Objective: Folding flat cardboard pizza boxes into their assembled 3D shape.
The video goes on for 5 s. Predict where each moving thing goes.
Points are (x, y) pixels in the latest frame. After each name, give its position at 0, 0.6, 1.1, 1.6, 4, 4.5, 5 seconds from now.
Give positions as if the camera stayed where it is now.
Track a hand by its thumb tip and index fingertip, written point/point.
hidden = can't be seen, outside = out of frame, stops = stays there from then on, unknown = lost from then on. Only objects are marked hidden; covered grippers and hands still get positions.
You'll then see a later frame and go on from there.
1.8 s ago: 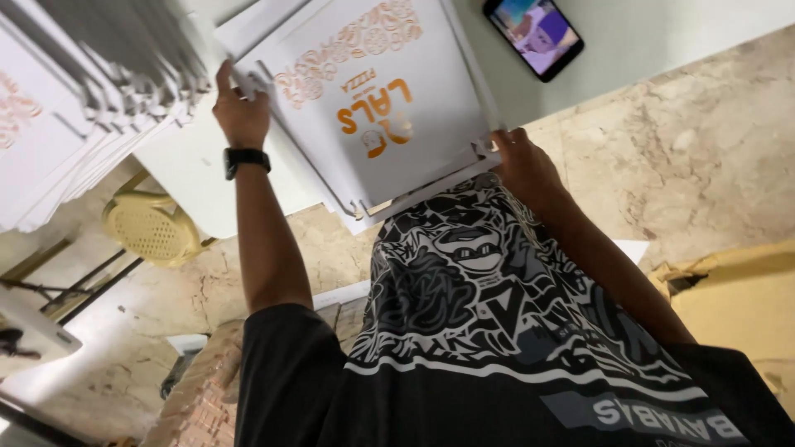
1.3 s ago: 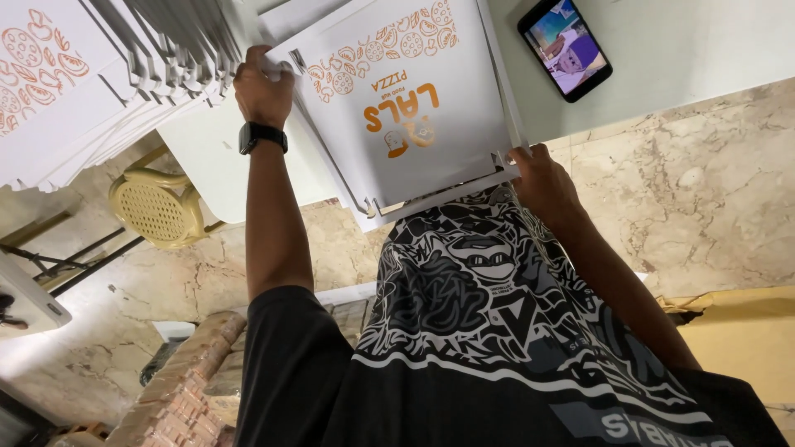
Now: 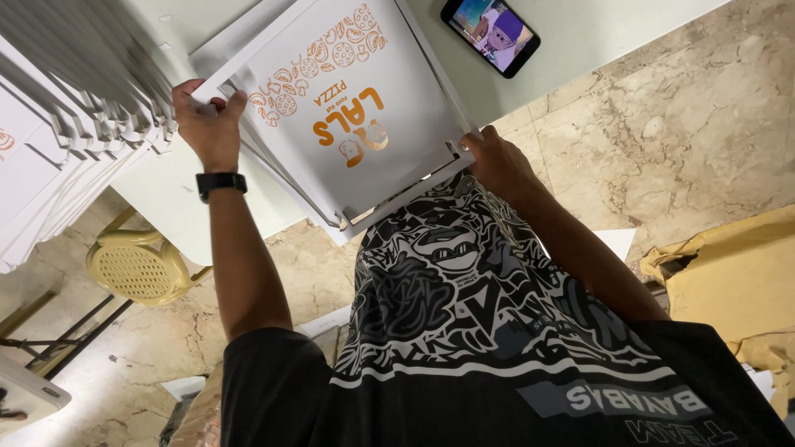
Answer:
white cardboard offcut border: (333, 102) (332, 101) (331, 98) (331, 93) outside outside outside
left hand: (241, 92)/(205, 85) (231, 98)/(208, 86) (220, 118)/(197, 79) (203, 107)/(173, 76) unknown
right hand: (477, 162)/(464, 144) (476, 162)/(467, 145) (479, 157)/(465, 142) (489, 163)/(472, 142) outside outside (627, 10)/outside

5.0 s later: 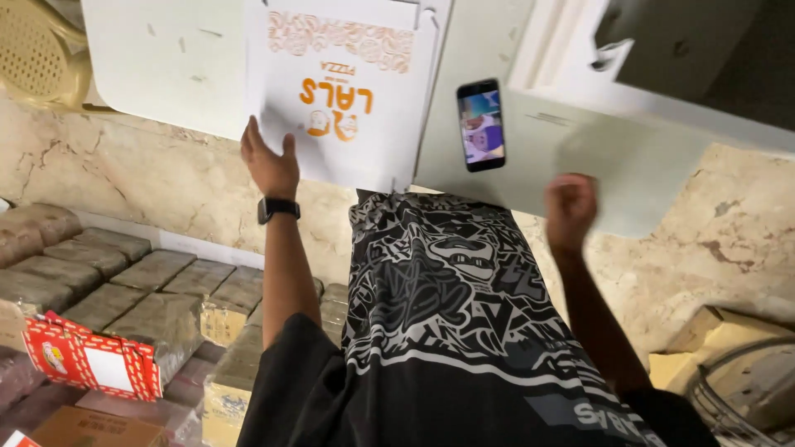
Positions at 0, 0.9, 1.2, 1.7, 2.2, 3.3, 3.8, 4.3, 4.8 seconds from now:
bunch of die-cut LALS pizza box blanks: (338, 84) (355, 74) (361, 58) (403, 47) (265, 79) outside stops
left hand: (289, 140)/(250, 119) (250, 91)/(246, 67) (191, 78)/(193, 56) (237, 142)/(251, 124) outside/(8, 38) outside (255, 133)/(245, 111) (251, 126)/(245, 111) (248, 124)/(242, 112)
right hand: (552, 184)/(563, 178) (396, 163)/(421, 165) (438, 181)/(438, 175) (378, 202)/(439, 133) (378, 109)/(345, 54) (402, 148)/(407, 141) (387, 173)/(419, 159) stops

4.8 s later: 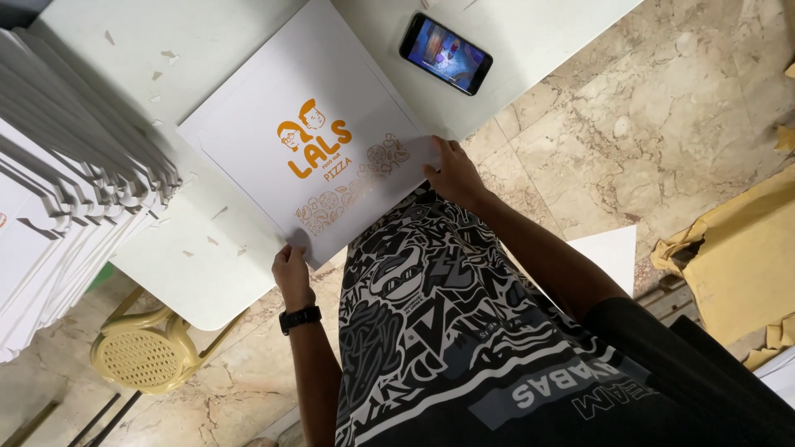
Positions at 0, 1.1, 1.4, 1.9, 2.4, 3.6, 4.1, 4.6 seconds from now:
bunch of flat LALS pizza box sheets with borders: (311, 134) (311, 134) (311, 134) (313, 137) (312, 138) (323, 154) stops
left hand: (305, 246)/(294, 245) (305, 239)/(291, 237) (301, 247)/(287, 245) (286, 254)/(280, 247) (311, 253)/(281, 242) (310, 264)/(315, 285) (372, 220)/(380, 227) (376, 221)/(386, 231)
right hand: (424, 166)/(434, 138) (424, 167)/(434, 138) (423, 167)/(433, 137) (425, 162)/(435, 138) (427, 155)/(432, 137) (415, 157)/(422, 151) (414, 176)/(389, 149) (372, 182)/(328, 172)

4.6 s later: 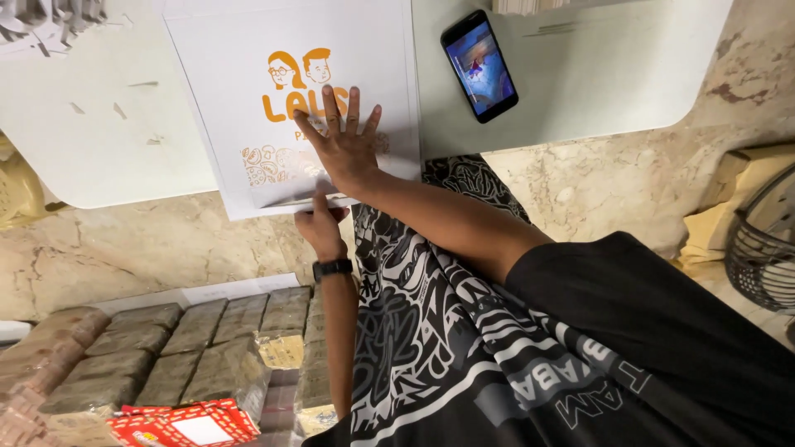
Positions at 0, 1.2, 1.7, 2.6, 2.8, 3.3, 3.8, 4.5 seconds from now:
left hand: (321, 193)/(326, 206) (391, 169)/(377, 87) (393, 188)/(385, 99) (374, 156)/(380, 97) (290, 141)/(260, 109) (222, 170)/(222, 178) (237, 172)/(228, 181) (230, 181)/(226, 192)
right hand: (336, 149)/(295, 116) (396, 195)/(398, 206) (396, 188)/(385, 205) (376, 192)/(379, 229) (387, 194)/(381, 214) (289, 176)/(298, 180) (219, 199)/(249, 198) (228, 196)/(243, 200)

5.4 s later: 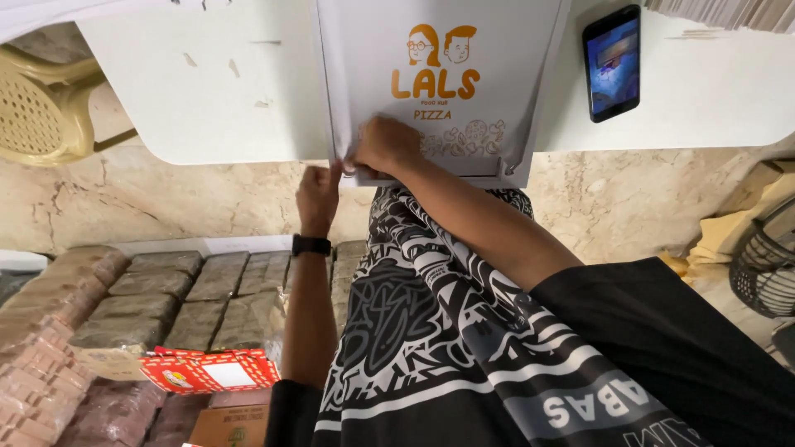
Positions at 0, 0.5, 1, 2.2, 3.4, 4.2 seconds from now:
bunch of flat LALS pizza box sheets with borders: (437, 68) (440, 79) (436, 66) (502, 215) (438, 60) (436, 56)
left hand: (347, 163)/(337, 178) (373, 175)/(367, 189) (353, 174)/(338, 182) (604, 232)/(565, 231) (503, 141)/(512, 50) (504, 157)/(511, 56)
right hand: (356, 158)/(368, 164) (365, 151)/(375, 151) (366, 152)/(376, 157) (520, 199)/(505, 190) (492, 167)/(487, 186) (489, 169)/(484, 177)

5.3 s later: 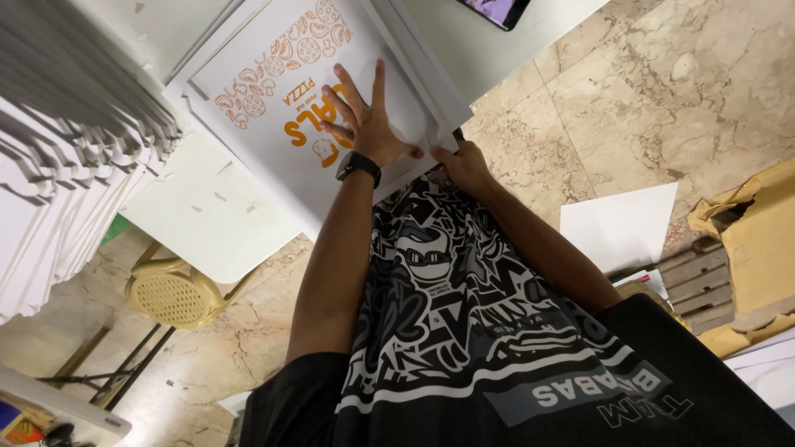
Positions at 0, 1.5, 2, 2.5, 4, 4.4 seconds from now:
left hand: (422, 157)/(376, 63) (437, 128)/(372, 57) (416, 143)/(374, 66) (341, 233)/(293, 224) (313, 213)/(306, 225) (314, 221)/(304, 228)
right hand: (432, 148)/(439, 167) (408, 180)/(420, 191) (424, 157)/(441, 181) (429, 161)/(456, 113) (315, 222)/(341, 218) (314, 221)/(331, 222)

